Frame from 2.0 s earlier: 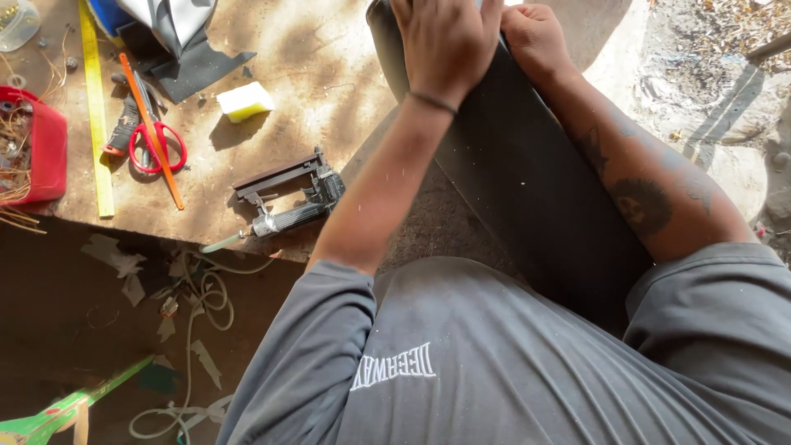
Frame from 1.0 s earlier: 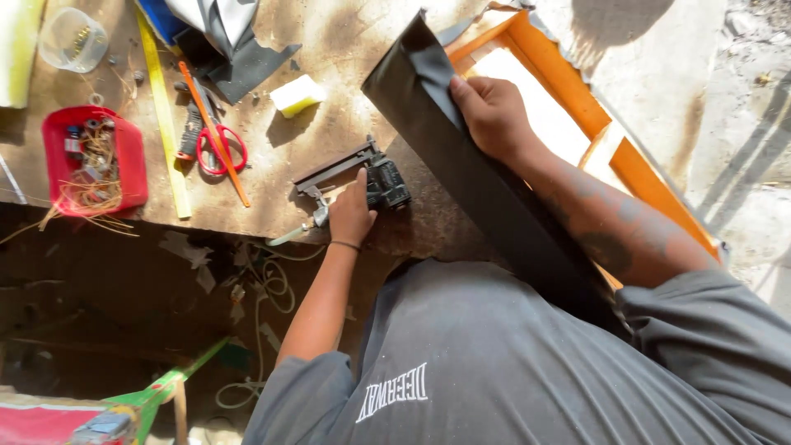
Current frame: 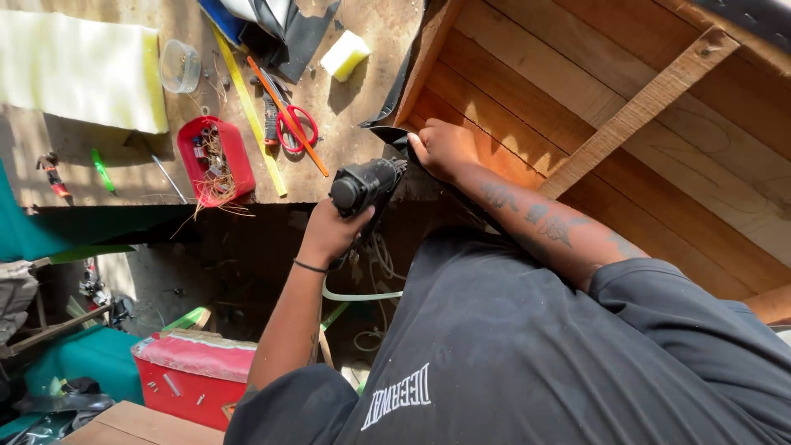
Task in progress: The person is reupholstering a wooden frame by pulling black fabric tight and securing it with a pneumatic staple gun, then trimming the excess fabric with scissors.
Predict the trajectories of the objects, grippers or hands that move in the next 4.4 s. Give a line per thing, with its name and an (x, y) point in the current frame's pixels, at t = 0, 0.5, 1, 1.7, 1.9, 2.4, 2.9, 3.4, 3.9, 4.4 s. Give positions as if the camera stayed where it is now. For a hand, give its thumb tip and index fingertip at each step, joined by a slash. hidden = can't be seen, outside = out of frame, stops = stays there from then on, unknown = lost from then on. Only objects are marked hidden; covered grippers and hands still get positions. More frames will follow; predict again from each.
wooden frame with black fabric: (624, 124) (607, 128) (606, 127) (600, 115) (601, 115) (596, 114) (616, 101) (661, 41) stops
pneumatic staple gun: (368, 188) (377, 162) (377, 164) (402, 189) (407, 195) (420, 204) (367, 233) (288, 346) (164, 282) (123, 254)
left hand: (367, 204)/(360, 224) (373, 182)/(363, 203) (370, 184)/(369, 197) (398, 203)/(393, 221) (404, 209)/(397, 230) (416, 221)/(406, 242) (378, 248)/(374, 269) (339, 328)/(352, 309) (197, 289)/(216, 281) (169, 259)/(164, 266)
right hand: (408, 136)/(426, 148) (409, 135)/(427, 148) (408, 133)/(425, 146) (411, 133)/(426, 146) (411, 132)/(427, 146) (408, 131)/(423, 144) (411, 125)/(428, 134) (358, 301)/(346, 310) (221, 279)/(217, 267) (289, 184)/(287, 171)

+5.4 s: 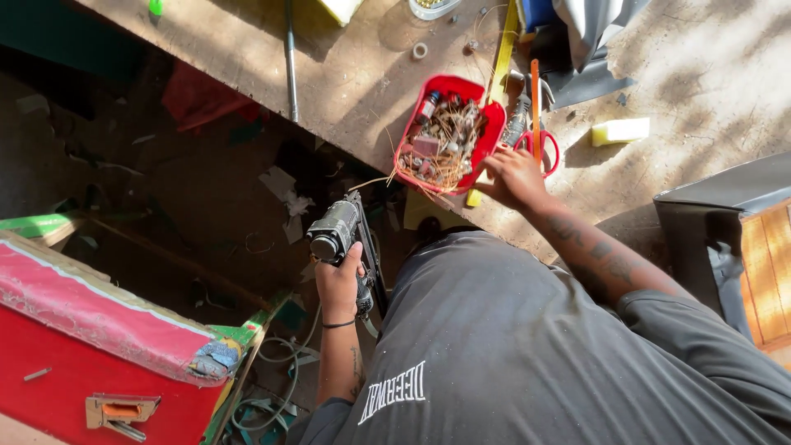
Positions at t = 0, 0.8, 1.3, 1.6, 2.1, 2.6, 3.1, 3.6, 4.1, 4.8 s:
pneumatic staple gun: (346, 241) (345, 269) (274, 229) (224, 187) (211, 139) (229, 121) (230, 119) (202, 143) (360, 185) (458, 223)
red plastic tub of odds and ends: (447, 136) (463, 66) stops
large yellow foam sheet: (340, 9) (340, 9) (340, 9) outside outside outside stops
strip of staples: hidden hidden hidden hidden hidden outside outside outside (527, 192) hidden
left hand: (358, 242)/(362, 268) (357, 272)/(370, 296) (290, 231)/(293, 254) (237, 186)/(238, 205) (223, 135)/(221, 152) (251, 114)/(249, 143) (251, 114)/(247, 143) (207, 159)/(209, 155) (376, 256)/(382, 262) (425, 215)/(438, 238)
right hand: (472, 188)/(479, 173) (468, 126)/(476, 104) outside/(371, 21) outside outside outside outside (378, 9)/outside (495, 217)/(503, 195) (538, 393)/(567, 301)

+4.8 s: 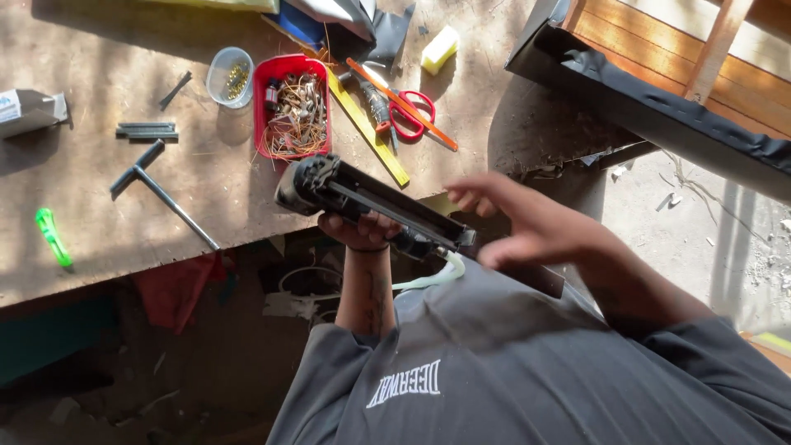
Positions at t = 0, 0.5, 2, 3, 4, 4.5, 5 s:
wooden frame with black fabric: (686, 68) (686, 68) outside (739, 46) (736, 46) (773, 26) outside
pneumatic staple gun: (358, 204) (390, 217) (568, 143) (575, 119) (609, 134) (462, 122) (434, 92)
left hand: (330, 220)/(356, 227) (355, 230)/(380, 234) (566, 162)/(567, 182) (570, 143)/(573, 154) (607, 153)/(605, 168) (479, 154)/(451, 139) (454, 124)/(447, 102)
right hand: (478, 263)/(451, 183) (485, 311)/(469, 241) (576, 87)/(591, 75) (545, 99)/(540, 119) (553, 90)/(541, 112) (566, 81)/(556, 104) (566, 74)/(566, 51)

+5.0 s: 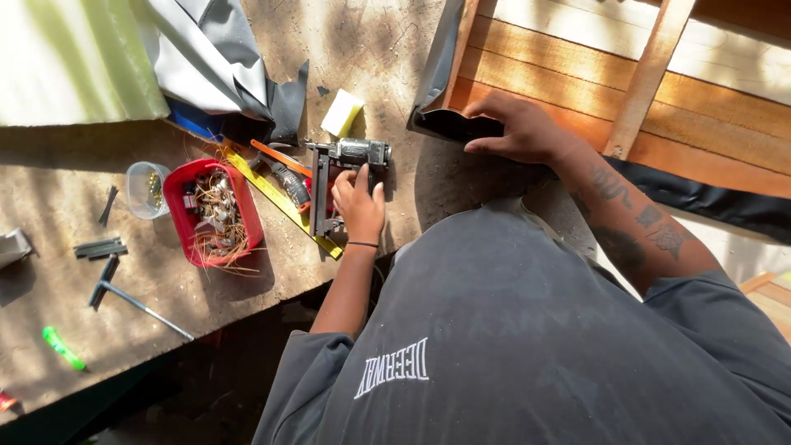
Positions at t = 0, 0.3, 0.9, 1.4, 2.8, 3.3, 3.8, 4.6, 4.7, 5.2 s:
wooden frame with black fabric: (643, 87) (620, 75) (618, 68) (611, 70) (627, 98) (621, 108) (618, 115) (621, 115) (617, 115) (614, 117)
pneumatic staple gun: (344, 171) (328, 173) (328, 173) (328, 173) (346, 176) (377, 186) (387, 160) (384, 179) (387, 180) (398, 181)
left hand: (380, 184)/(366, 165) (422, 136)/(416, 113) (429, 124)/(430, 117) (426, 115)/(429, 117) (375, 201)/(337, 170) (369, 220)/(359, 223) (374, 202)/(368, 205) (380, 215)/(371, 221) (382, 218)/(373, 225) (396, 220)/(388, 230)
right hand: (466, 146)/(465, 115) (433, 139)/(430, 131) (423, 126)/(427, 126) (431, 116)/(439, 120) (419, 124)/(438, 133) (420, 128)/(433, 136) (418, 130)/(434, 136) (427, 111)/(440, 126) (430, 108)/(442, 128) (463, 86)/(463, 114)

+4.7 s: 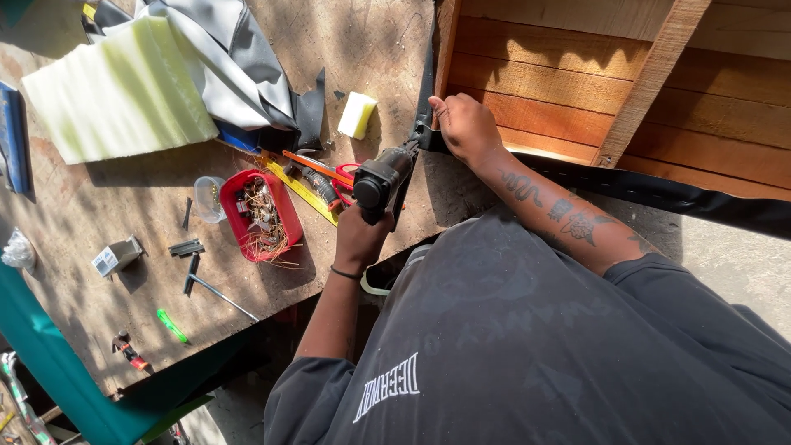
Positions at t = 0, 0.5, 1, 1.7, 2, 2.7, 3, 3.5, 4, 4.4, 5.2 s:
wooden frame with black fabric: (643, 80) (639, 84) (638, 79) (653, 63) (666, 66) (697, 14) outside outside outside outside outside
pneumatic staple gun: (386, 180) (397, 179) (417, 182) (384, 200) (395, 198) stops
left hand: (388, 216)/(381, 222) (403, 216)/(396, 226) (422, 219)/(414, 224) (404, 224)/(375, 200) (424, 217)/(395, 194) (443, 87)/(429, 63) (478, 84)/(439, 90) (650, 129)/(646, 111) (580, 112)/(596, 94) (599, 102)/(600, 99) (596, 62)/(595, 73)
right hand: (430, 101)/(449, 118) (463, 74)/(467, 101) (466, 74)/(467, 100) (468, 71)/(474, 94) (482, 81)/(482, 101) outside outside outside (648, 114)/(658, 92) (633, 112)/(656, 101) (634, 87)/(665, 73)

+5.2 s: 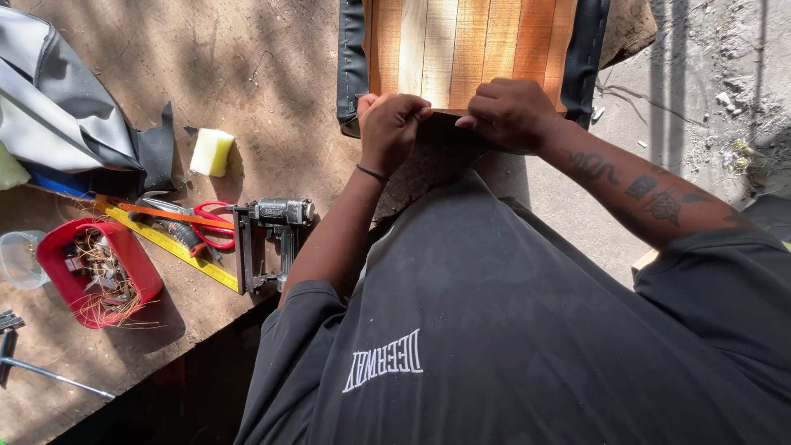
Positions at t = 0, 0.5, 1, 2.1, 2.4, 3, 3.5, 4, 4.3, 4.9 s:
wooden frame with black fabric: (470, 56) (439, 44) (441, 72) (459, 58) (460, 62) (460, 62) (455, 62) (450, 63) stops
pneumatic staple gun: (272, 235) (272, 235) (272, 235) (284, 222) (355, 172) (387, 138) (420, 149) (442, 153) (460, 156) (489, 160)
left hand: (428, 106)/(429, 114) (396, 86)/(397, 100) (379, 98)/(370, 66) (299, 251)/(292, 255) (369, 205)/(359, 215) (392, 179)/(386, 183) (429, 193)/(424, 200) (450, 193)/(445, 202) (466, 198)/(459, 206) (497, 200)/(487, 207)
right hand: (459, 127)/(480, 116) (429, 107)/(461, 110) (440, 109)/(409, 117) (433, 110)/(401, 113) (442, 109)/(402, 112) (444, 106)/(419, 101) (457, 102)/(423, 85) (440, 89)/(428, 86) (438, 89)/(426, 89) (456, 89)/(430, 87)

